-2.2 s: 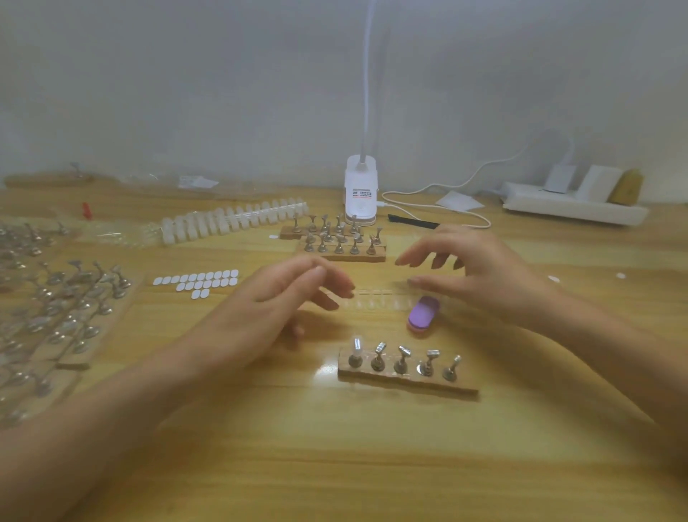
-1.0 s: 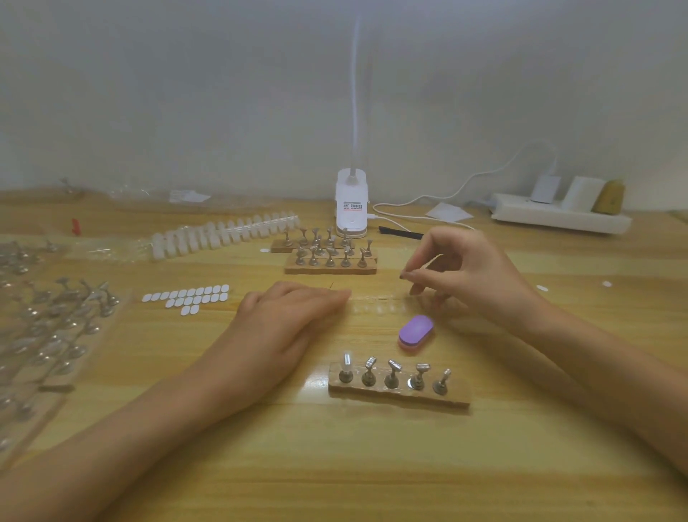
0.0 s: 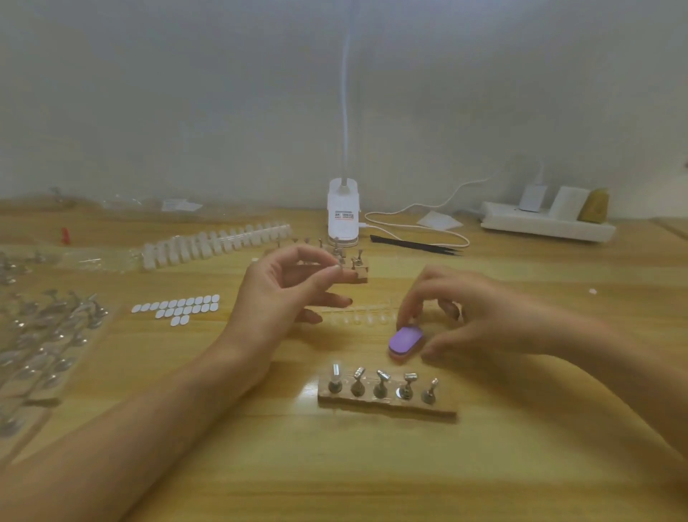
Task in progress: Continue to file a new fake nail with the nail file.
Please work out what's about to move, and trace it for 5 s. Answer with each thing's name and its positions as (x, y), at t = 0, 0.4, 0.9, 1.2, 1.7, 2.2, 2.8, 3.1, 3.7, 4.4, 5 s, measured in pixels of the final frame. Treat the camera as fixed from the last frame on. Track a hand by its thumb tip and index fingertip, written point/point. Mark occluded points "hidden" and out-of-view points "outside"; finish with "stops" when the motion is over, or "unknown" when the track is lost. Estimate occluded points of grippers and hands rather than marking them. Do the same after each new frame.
purple and pink oval nail buffer: (405, 342) (376, 321) (383, 287) (388, 287) (391, 285) (387, 290) (377, 311) (386, 294) (398, 274) (376, 297) (395, 271)
clear fake nail tip: (341, 266) (359, 293) (366, 291) (373, 297) (373, 299) (366, 293) (366, 298) (372, 302) (372, 300) (362, 292) (367, 294)
left hand: (345, 264)/(338, 262) (365, 295)/(357, 300) (366, 296)/(359, 296) (374, 300)/(367, 301) (374, 300)/(365, 303) (374, 298)/(361, 299) (370, 304)/(357, 309) (385, 310)/(367, 310) (376, 303)/(364, 307) (370, 294)/(358, 297) (370, 297)/(361, 299)
right hand: (415, 357)/(401, 329) (378, 328)/(375, 314) (393, 276)/(368, 279) (395, 273)/(376, 277) (399, 272)/(382, 276) (393, 271)/(385, 278) (378, 289)/(375, 292) (389, 275)/(382, 278) (401, 258)/(403, 263) (390, 278)/(385, 278) (403, 260)/(399, 262)

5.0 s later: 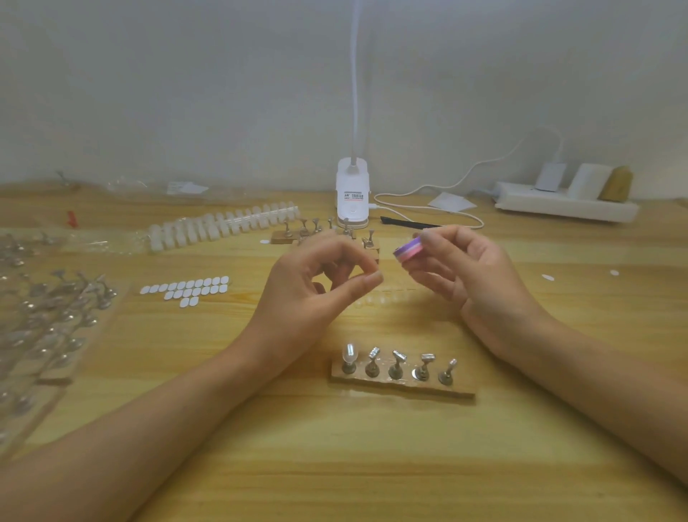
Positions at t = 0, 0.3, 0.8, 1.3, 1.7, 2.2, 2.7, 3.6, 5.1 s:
purple and pink oval nail buffer: (410, 250) (400, 274) (411, 248) (413, 242) (383, 303) (396, 295) (409, 262) (395, 295) (393, 285)
right hand: (419, 237)/(413, 240) (403, 249)/(404, 253) (420, 234)/(412, 240) (421, 228)/(414, 238) (390, 272)/(391, 276) (400, 265)/(406, 269) (415, 244)/(417, 252) (401, 258)/(405, 266) (404, 266)/(407, 262)

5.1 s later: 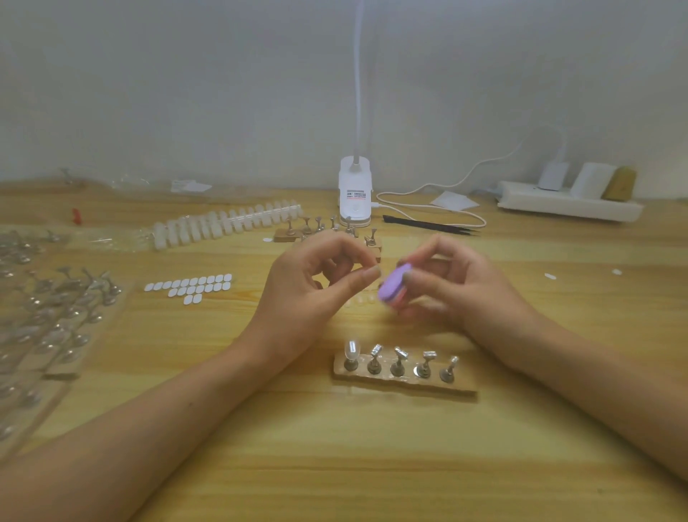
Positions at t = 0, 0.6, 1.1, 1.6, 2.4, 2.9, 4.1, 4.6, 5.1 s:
purple and pink oval nail buffer: (394, 283) (381, 300) (388, 291) (402, 298) (402, 318) stops
clear fake nail tip: (380, 267) (379, 268) (379, 268) (389, 285) (386, 294) (407, 291) (372, 346) stops
left hand: (383, 270)/(375, 274) (379, 270)/(374, 272) (381, 271)/(377, 274) (394, 289)/(386, 293) (393, 300)/(394, 304) (384, 402)/(412, 282) (384, 355)/(383, 295) stops
right hand: (406, 264)/(409, 261) (392, 278)/(395, 276) (399, 267)/(400, 267) (405, 298)/(421, 280) (390, 314)/(391, 297) (403, 304)/(410, 286) (372, 357)/(376, 345) stops

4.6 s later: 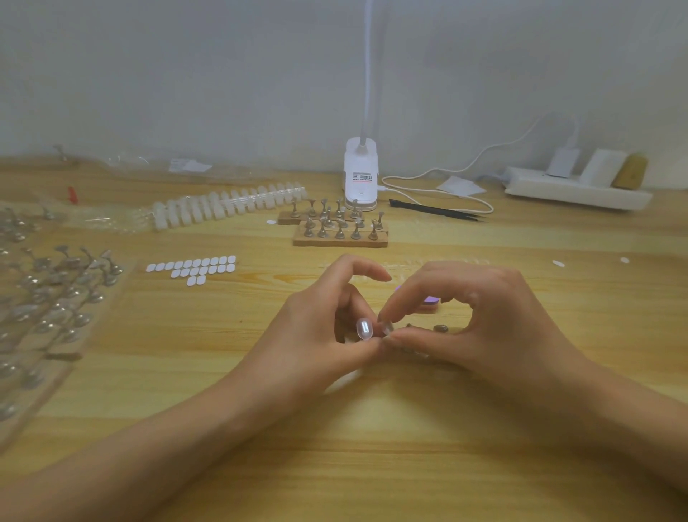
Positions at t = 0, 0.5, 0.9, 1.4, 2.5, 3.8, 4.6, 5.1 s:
purple and pink oval nail buffer: (429, 302) (429, 302) (429, 302) (429, 302) (429, 302) (429, 302) (417, 272) (424, 267)
clear fake nail tip: hidden hidden hidden hidden (405, 258) (384, 238) (401, 268) (406, 274)
left hand: (400, 337)/(397, 277) (399, 338)/(394, 277) (394, 342)/(394, 277) (396, 342)/(396, 276) (406, 262)/(402, 251) (389, 242)/(376, 244) (405, 270)/(397, 272) (411, 277)/(399, 279)
right hand: (384, 342)/(387, 328) (383, 341)/(386, 327) (416, 305)/(390, 310) (421, 288)/(390, 292) (429, 282)/(417, 227) (434, 260)/(415, 257) (418, 272)/(411, 246) (421, 263)/(424, 252)

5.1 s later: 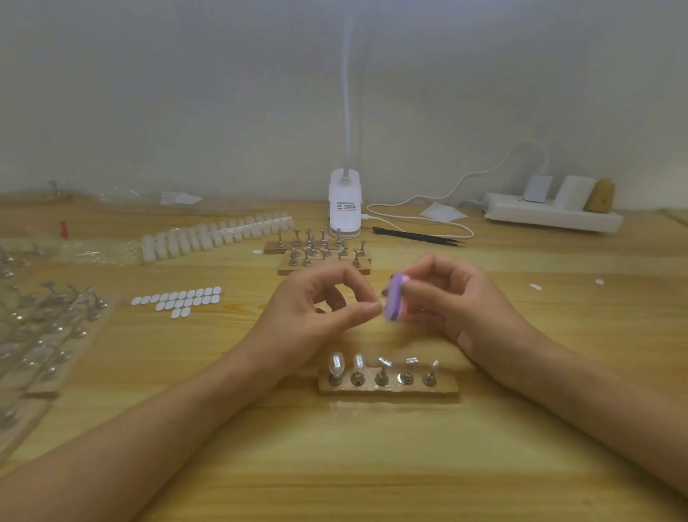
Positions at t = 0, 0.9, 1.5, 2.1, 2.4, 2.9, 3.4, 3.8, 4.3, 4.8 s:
purple and pink oval nail buffer: (397, 297) (394, 294) (411, 269) (395, 304) (403, 280) (385, 300) (386, 298) (405, 273) (406, 274) (410, 269)
clear fake nail tip: (382, 303) (380, 295) (382, 299) (380, 296) (384, 301) (373, 288) stops
left hand: (386, 307)/(375, 308) (387, 301)/(376, 303) (387, 304)/(376, 302) (384, 302)/(374, 301) (389, 307)/(378, 305) (381, 295)/(372, 295) stops
right hand: (396, 293)/(399, 282) (403, 287)/(404, 277) (412, 264)/(413, 254) (397, 293)/(401, 281) (417, 269)/(419, 267) (393, 291)/(404, 279) (394, 290)/(404, 278) (404, 271)/(421, 264) (408, 265)/(419, 262) (414, 260)/(416, 257)

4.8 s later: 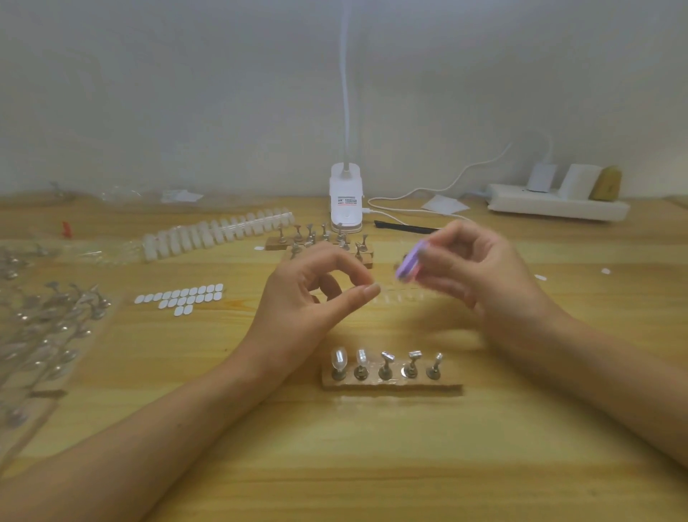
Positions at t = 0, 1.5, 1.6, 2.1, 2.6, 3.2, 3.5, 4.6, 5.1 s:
purple and pink oval nail buffer: (411, 262) (419, 246) (395, 306) (412, 262) (401, 274) (407, 274) (396, 290) (393, 285) (379, 313)
clear fake nail tip: (377, 284) (392, 299) (386, 295) (381, 284) (384, 285) (382, 280) (377, 276) (382, 287) (382, 283)
left hand: (383, 288)/(370, 290) (389, 300)/(387, 303) (386, 294)/(382, 298) (389, 290)/(380, 292) (388, 289)/(378, 290) (390, 288)/(377, 289) (385, 282)/(375, 286) (388, 295)/(379, 296) (384, 286)/(376, 290)
right hand: (415, 252)/(417, 249) (427, 237)/(426, 240) (395, 287)/(399, 280) (423, 245)/(404, 240) (406, 252)/(399, 276) (407, 250)/(404, 275) (399, 262)/(391, 275) (403, 269)/(403, 265) (389, 297)/(387, 286)

